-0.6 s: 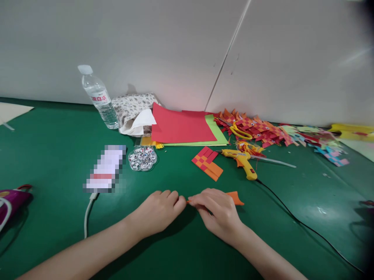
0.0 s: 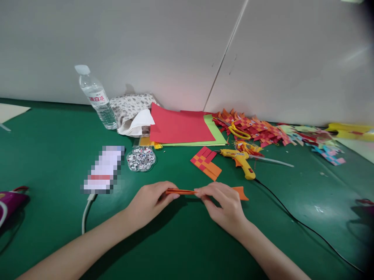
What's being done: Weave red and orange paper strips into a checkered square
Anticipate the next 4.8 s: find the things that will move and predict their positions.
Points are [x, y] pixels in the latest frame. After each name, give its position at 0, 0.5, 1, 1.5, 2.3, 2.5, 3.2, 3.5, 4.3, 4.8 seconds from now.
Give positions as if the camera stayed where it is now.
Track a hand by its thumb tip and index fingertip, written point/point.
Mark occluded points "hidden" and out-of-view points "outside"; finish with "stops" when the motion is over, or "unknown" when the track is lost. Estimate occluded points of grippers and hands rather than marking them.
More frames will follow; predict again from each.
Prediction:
folded orange paper strip: [203, 193] [203, 194] [203, 194] [203, 195] [200, 200] [198, 200] [194, 192] [193, 193] [183, 197] [180, 195]
left hand: [177, 195]/[178, 192] [173, 194]/[178, 195] [176, 198]/[178, 197] [174, 196]/[184, 195] [168, 204]/[177, 202] [178, 204]/[175, 203] [174, 196]/[169, 199] [174, 196]/[168, 199] [174, 197]/[177, 199] [169, 195]/[174, 195]
right hand: [203, 192]/[198, 196] [203, 192]/[198, 197] [203, 194]/[196, 200] [204, 195]/[198, 201] [198, 202]/[191, 209] [196, 202]/[188, 206] [200, 195]/[198, 186] [203, 192]/[200, 184] [192, 197]/[188, 193] [198, 192]/[194, 184]

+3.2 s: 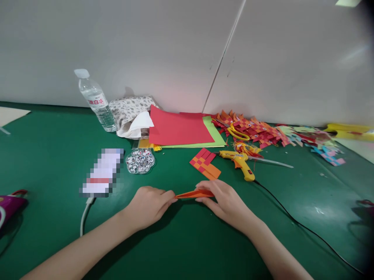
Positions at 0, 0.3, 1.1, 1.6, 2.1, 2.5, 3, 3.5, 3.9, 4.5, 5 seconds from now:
folded orange paper strip: [193, 194] [192, 195] [182, 199] [179, 197] [165, 202] [165, 201] [162, 201] [161, 202] [159, 200] [158, 200] [153, 203]
left hand: [173, 199]/[168, 202] [173, 198]/[167, 202] [173, 200]/[176, 202] [168, 197]/[173, 198] [171, 203]/[174, 206] [168, 202]/[171, 207] [175, 200]/[170, 205] [175, 205]/[175, 207] [175, 203]/[174, 205] [177, 206]/[178, 202] [170, 204]/[173, 206]
right hand: [199, 198]/[197, 188] [202, 194]/[199, 186] [191, 199]/[187, 196] [197, 194]/[193, 186] [189, 202]/[185, 193] [193, 199]/[190, 190] [190, 200]/[188, 198] [187, 207]/[184, 207] [190, 202]/[190, 193] [186, 208]/[185, 194] [188, 205]/[185, 193]

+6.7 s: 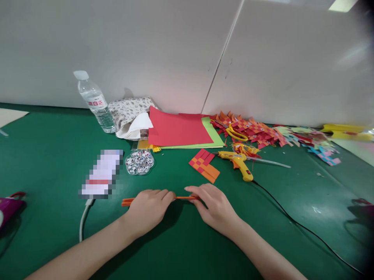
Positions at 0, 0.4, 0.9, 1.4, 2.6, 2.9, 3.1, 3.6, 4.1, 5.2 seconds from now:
folded orange paper strip: [165, 199] [171, 197] [179, 199] [184, 200] [196, 195] [200, 203] [203, 203] [205, 203] [206, 203] [200, 211]
left hand: [168, 198]/[170, 201] [174, 199]/[172, 197] [172, 200]/[171, 204] [171, 200]/[171, 203] [169, 194]/[169, 200] [176, 204]/[177, 206] [177, 203]/[173, 206] [177, 204]/[172, 212] [174, 207]/[176, 207] [172, 214]/[174, 218]
right hand: [195, 196]/[186, 189] [197, 193]/[186, 183] [190, 201]/[176, 191] [191, 201]/[180, 188] [196, 197]/[188, 183] [191, 203]/[180, 191] [192, 203]/[183, 189] [190, 203]/[182, 191] [189, 202]/[181, 196] [187, 216]/[176, 206]

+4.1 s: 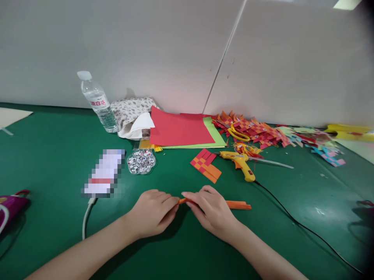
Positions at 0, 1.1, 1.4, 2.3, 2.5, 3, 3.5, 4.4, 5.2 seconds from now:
folded orange paper strip: [208, 203] [202, 210] [208, 212] [197, 213] [194, 213] [191, 214] [189, 210] [184, 209] [177, 212]
left hand: [176, 207]/[177, 207] [174, 214]/[176, 218] [179, 217]/[174, 219] [178, 216]/[176, 219] [177, 216]/[178, 220] [179, 212]/[179, 214] [178, 213]/[182, 213] [176, 209]/[179, 209] [178, 216]/[176, 215]
right hand: [191, 202]/[183, 195] [189, 216]/[178, 205] [196, 218]/[178, 213] [193, 216]/[173, 207] [190, 216]/[177, 203] [194, 214]/[174, 205] [188, 213]/[177, 202] [197, 207]/[181, 198] [192, 214]/[176, 210]

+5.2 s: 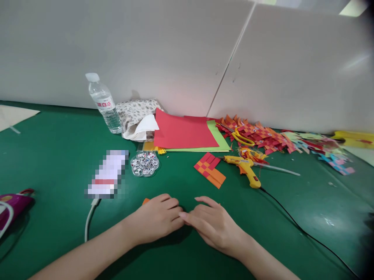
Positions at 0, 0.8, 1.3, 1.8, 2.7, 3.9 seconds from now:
folded orange paper strip: [181, 218] [179, 214] [172, 215] [168, 209] [164, 213] [166, 203]
left hand: [181, 222]/[180, 220] [181, 213]/[183, 212] [183, 221]/[182, 222] [180, 213]/[183, 213] [182, 223]/[183, 224] [177, 212]/[183, 213]
right hand: [197, 221]/[181, 216] [203, 210]/[191, 206] [198, 221]/[184, 217] [200, 217]/[188, 212] [198, 218]/[186, 211] [201, 216]/[186, 212]

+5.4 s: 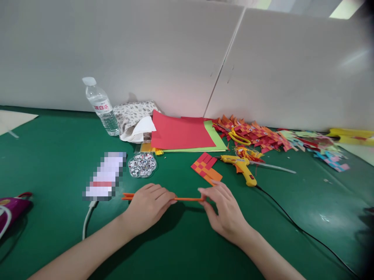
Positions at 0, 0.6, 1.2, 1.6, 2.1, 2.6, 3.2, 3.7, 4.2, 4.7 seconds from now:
folded orange paper strip: [164, 198] [174, 197] [183, 200] [189, 211] [195, 204] [200, 199] [202, 196] [197, 196] [190, 194] [187, 201]
left hand: [174, 201]/[174, 200] [173, 199]/[174, 198] [174, 201]/[176, 201] [176, 209]/[179, 210] [175, 203]/[174, 205] [172, 197]/[172, 198] [169, 191]/[173, 195] [172, 201]/[179, 197] [172, 195]/[172, 194] [167, 198]/[166, 198]
right hand: [205, 200]/[197, 193] [204, 195]/[198, 185] [200, 204]/[182, 190] [188, 212]/[179, 199] [196, 207]/[189, 191] [200, 202]/[196, 184] [202, 200]/[195, 191] [204, 201]/[195, 192] [200, 197]/[198, 182] [200, 200]/[197, 186]

